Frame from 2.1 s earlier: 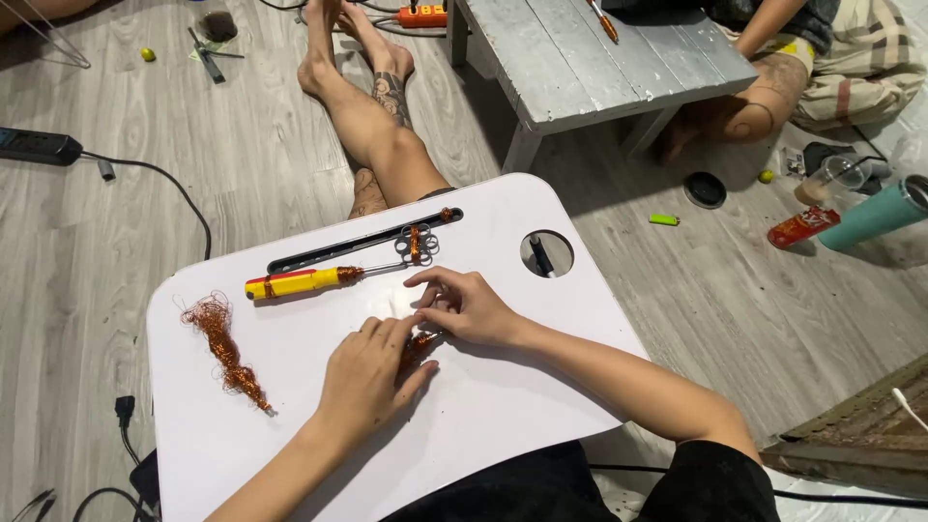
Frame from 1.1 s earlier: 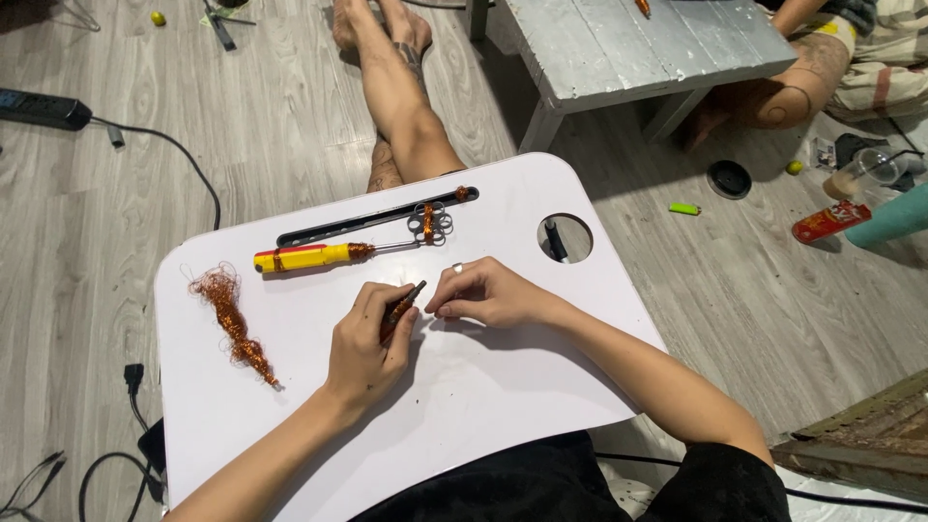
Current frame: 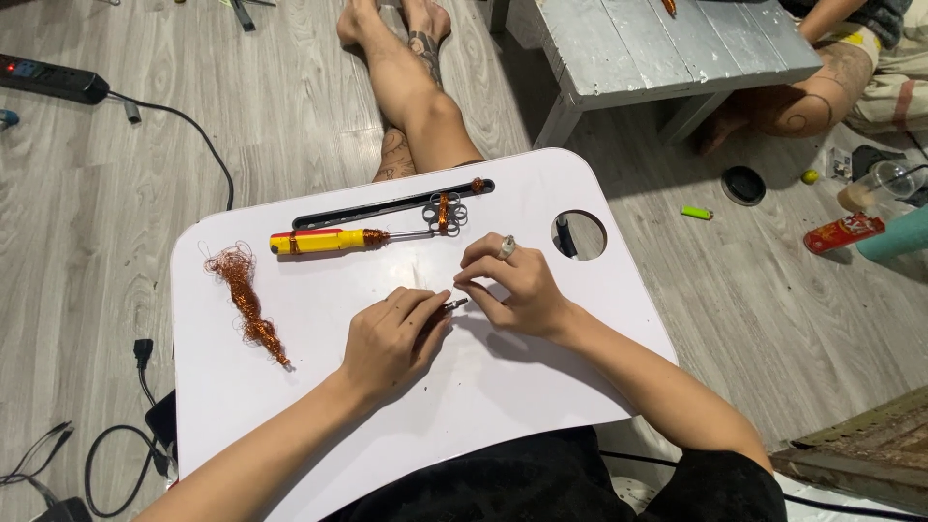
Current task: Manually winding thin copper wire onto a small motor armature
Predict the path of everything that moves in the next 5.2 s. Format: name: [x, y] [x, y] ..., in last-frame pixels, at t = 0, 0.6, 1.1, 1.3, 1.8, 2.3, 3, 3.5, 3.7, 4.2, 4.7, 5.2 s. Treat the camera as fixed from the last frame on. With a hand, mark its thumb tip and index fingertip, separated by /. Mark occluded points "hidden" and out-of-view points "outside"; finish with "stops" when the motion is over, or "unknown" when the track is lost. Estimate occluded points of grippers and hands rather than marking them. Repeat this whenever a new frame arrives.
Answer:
copper-wound motor armature: [429, 316] [431, 317] [432, 320] [432, 319] [427, 317] [427, 319] [424, 329] [413, 329] [412, 330] [414, 329] [419, 329] [423, 312]
left hand: [449, 314]/[445, 299] [448, 314]/[451, 297] [450, 317]/[453, 300] [450, 316]/[451, 300] [447, 318]/[450, 304] [447, 319]/[452, 303] [455, 336]/[444, 295] [383, 266]/[381, 240] [356, 264]/[356, 229] [349, 252]/[353, 225] [415, 350]/[409, 320] [413, 325]/[420, 278]
right hand: [460, 279]/[464, 281] [472, 258]/[471, 266] [472, 265]/[473, 267] [476, 262]/[479, 266] [462, 315]/[462, 315] [456, 311]/[452, 311] [458, 317]/[452, 319] [453, 320]/[450, 318] [456, 318]/[452, 317] [458, 306]/[454, 305] [467, 283]/[461, 283] [478, 278]/[474, 281]

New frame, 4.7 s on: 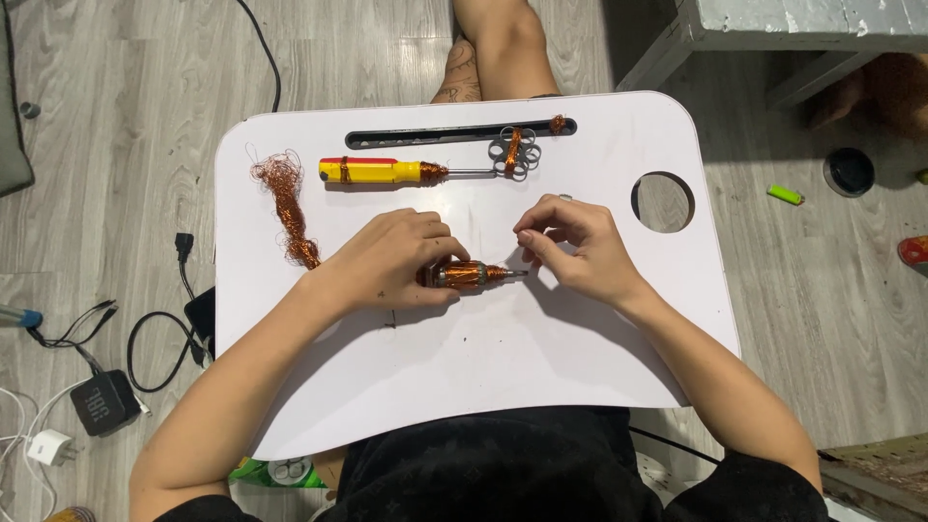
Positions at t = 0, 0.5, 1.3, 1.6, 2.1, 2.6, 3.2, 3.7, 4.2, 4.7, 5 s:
copper-wound motor armature: [461, 274] [471, 257] [443, 195] [450, 210] [407, 174] [447, 219] [501, 321] [431, 236] [344, 214] [285, 162] [295, 162]
thin copper wire strand: hidden hidden [505, 241] [505, 237] [490, 251] [494, 356] [498, 447] [498, 363] [497, 259] [551, 223] [567, 211]
left hand: [455, 296]/[452, 263] [460, 271]/[473, 220] [443, 201]/[426, 165] [436, 195]/[449, 159] [389, 177]/[374, 137] [431, 206]/[443, 164] [484, 288]/[525, 259] [395, 212]/[427, 192] [335, 170]/[351, 163] [278, 149]/[271, 115] [269, 144]/[278, 119]
right hand: [522, 233]/[516, 232] [538, 230]/[532, 232] [543, 254]/[538, 255] [619, 162]/[618, 155] [521, 285]/[519, 297] [613, 230]/[615, 229] [649, 440]/[652, 438] [598, 290]/[589, 295] [606, 228]/[596, 225] [714, 200]/[710, 192] [797, 139]/[797, 136]

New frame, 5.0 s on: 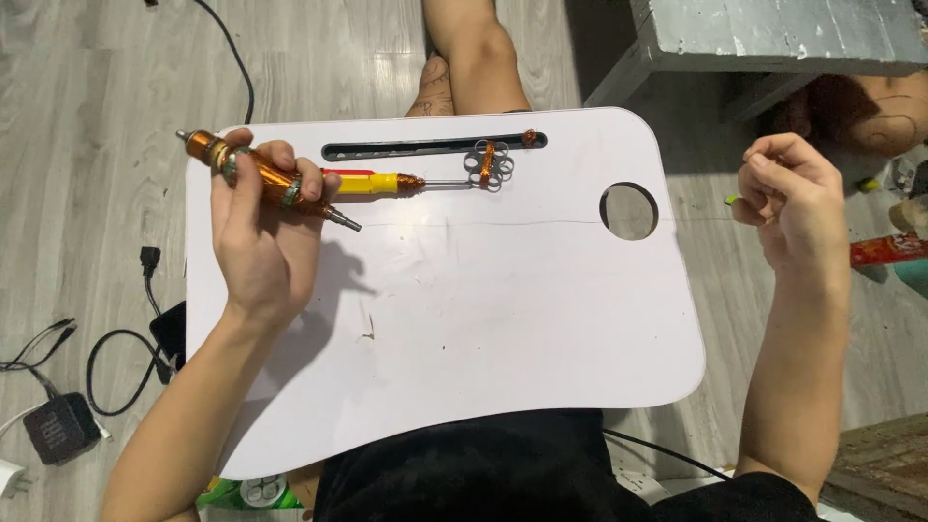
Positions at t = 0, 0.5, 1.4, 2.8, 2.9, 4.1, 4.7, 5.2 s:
copper-wound motor armature: [267, 177] [209, 189] [206, 180] [269, 178] [334, 205] [439, 266] [441, 267] [432, 259]
thin copper wire strand: [544, 222] [544, 218] [549, 232] [478, 247] [481, 256] [517, 394] stops
left hand: [240, 158]/[249, 132] [201, 167]/[183, 144] [198, 160]/[176, 146] [263, 156]/[256, 132] [336, 183]/[326, 152] [469, 260]/[479, 236] [467, 261]/[475, 251] [453, 248]/[464, 248]
right hand: [759, 156]/[759, 154] [781, 188]/[775, 180] [846, 224]/[849, 216] [840, 305]/[832, 309] [688, 267]/[691, 255] [481, 265]/[518, 243] [476, 266]/[500, 258] [481, 264]/[481, 257]

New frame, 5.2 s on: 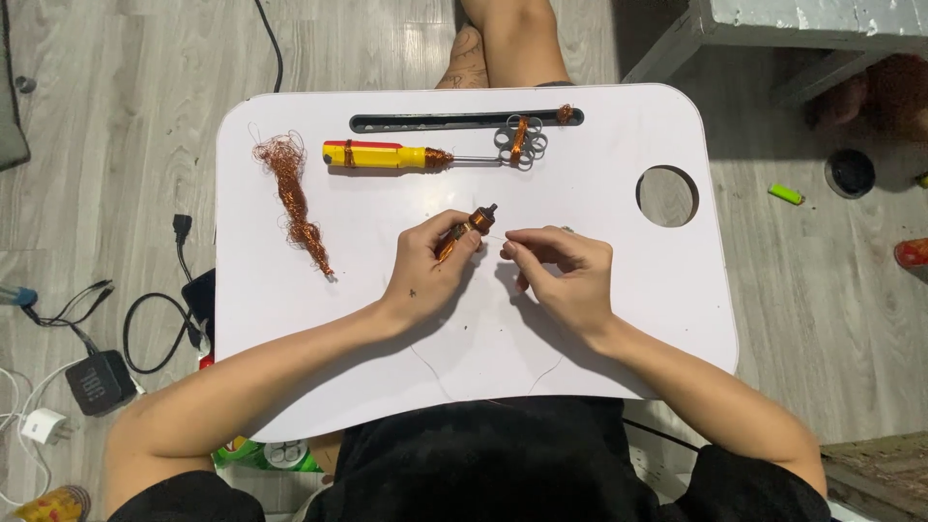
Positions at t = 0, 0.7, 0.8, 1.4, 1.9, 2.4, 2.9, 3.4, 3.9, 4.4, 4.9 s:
copper-wound motor armature: [454, 241] [467, 290] [469, 295] [470, 287] [446, 259] [455, 269] [466, 309] [473, 296] [451, 257] [461, 307] [455, 276]
thin copper wire strand: [536, 383] [553, 374] [532, 380] [508, 381] [494, 380] [487, 381] [508, 376] [503, 342] [465, 356] hidden hidden
left hand: [477, 230]/[487, 231] [493, 301]/[490, 256] [497, 307]/[490, 270] [492, 297]/[492, 254] [476, 259]/[475, 239] [481, 272]/[478, 253] [494, 324]/[493, 295] [486, 303]/[499, 257] [481, 256]/[469, 242] [494, 321]/[492, 302] [478, 282]/[471, 260]
right hand: [504, 247]/[504, 240] [524, 288]/[513, 288] [523, 281]/[517, 278] [504, 284]/[510, 285] [508, 276]/[494, 274] [504, 274]/[501, 285] [502, 294]/[504, 295] [506, 265]/[517, 275] [494, 295]/[493, 297] [505, 284]/[498, 285] [502, 285]/[492, 286]

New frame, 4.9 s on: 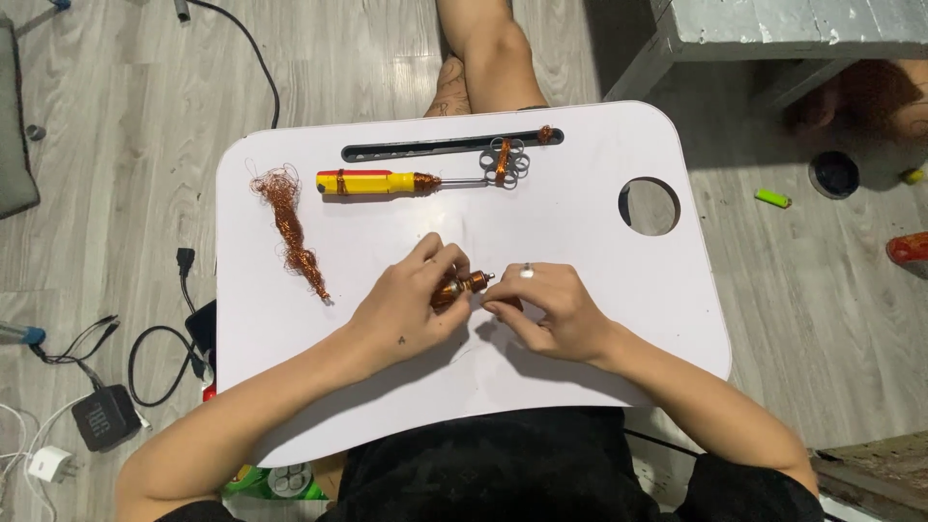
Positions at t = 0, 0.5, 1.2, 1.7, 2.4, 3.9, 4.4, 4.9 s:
copper-wound motor armature: [445, 293] [445, 310] [440, 290] [435, 275] [443, 288] [439, 288] [446, 284] [450, 312]
left hand: [468, 298]/[460, 277] [475, 321]/[468, 303] [468, 289]/[471, 268] [460, 271]/[458, 248] [465, 296]/[471, 276] [468, 291]/[465, 275] [452, 279]/[461, 265] [470, 317]/[480, 279]
right hand: [490, 300]/[481, 301] [494, 303]/[483, 305] [490, 300]/[484, 299] [489, 295]/[485, 301] [498, 309]/[494, 317] [484, 294]/[483, 299] [483, 307]/[472, 312] [487, 288]/[485, 294]

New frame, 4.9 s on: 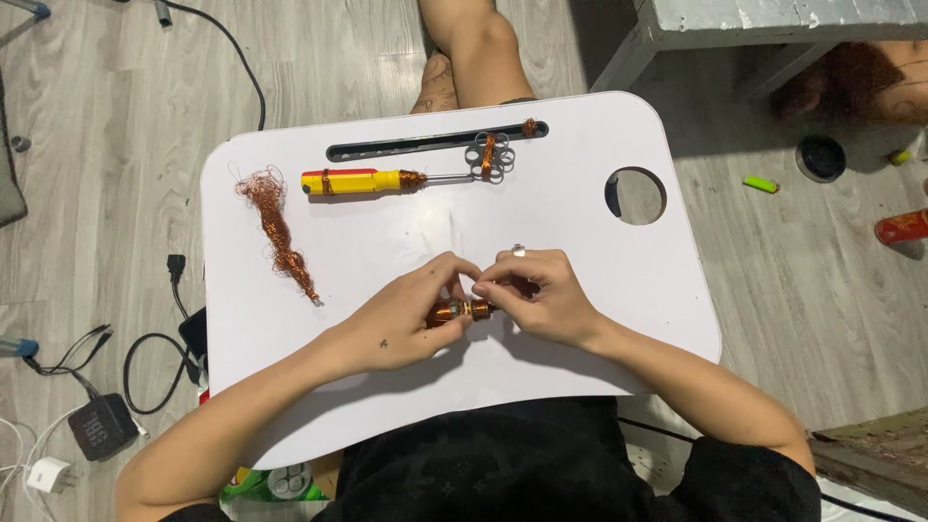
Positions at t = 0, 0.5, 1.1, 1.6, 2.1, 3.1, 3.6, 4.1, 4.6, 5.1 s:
copper-wound motor armature: [442, 312] [426, 277] [446, 319] [441, 309] [435, 281] [422, 281] [396, 248] [371, 230] [354, 220] [340, 212]
thin copper wire strand: hidden hidden hidden hidden hidden hidden [438, 284] [430, 290] [435, 310] [448, 297]
left hand: [463, 316]/[472, 279] [446, 270]/[460, 245] [467, 331]/[468, 284] [466, 315]/[469, 293] [460, 274]/[462, 253] [418, 240]/[452, 214] [380, 217]/[390, 187] [344, 203]/[353, 180] [327, 193]/[332, 171] [307, 185]/[310, 163]
right hand: [478, 286]/[476, 293] [473, 302]/[461, 298] [481, 293]/[487, 294] [478, 304]/[485, 304] [482, 289]/[476, 285] [468, 318]/[465, 322] [472, 363]/[459, 347] [481, 362]/[466, 352] [517, 414]/[476, 410] [575, 406]/[519, 376]

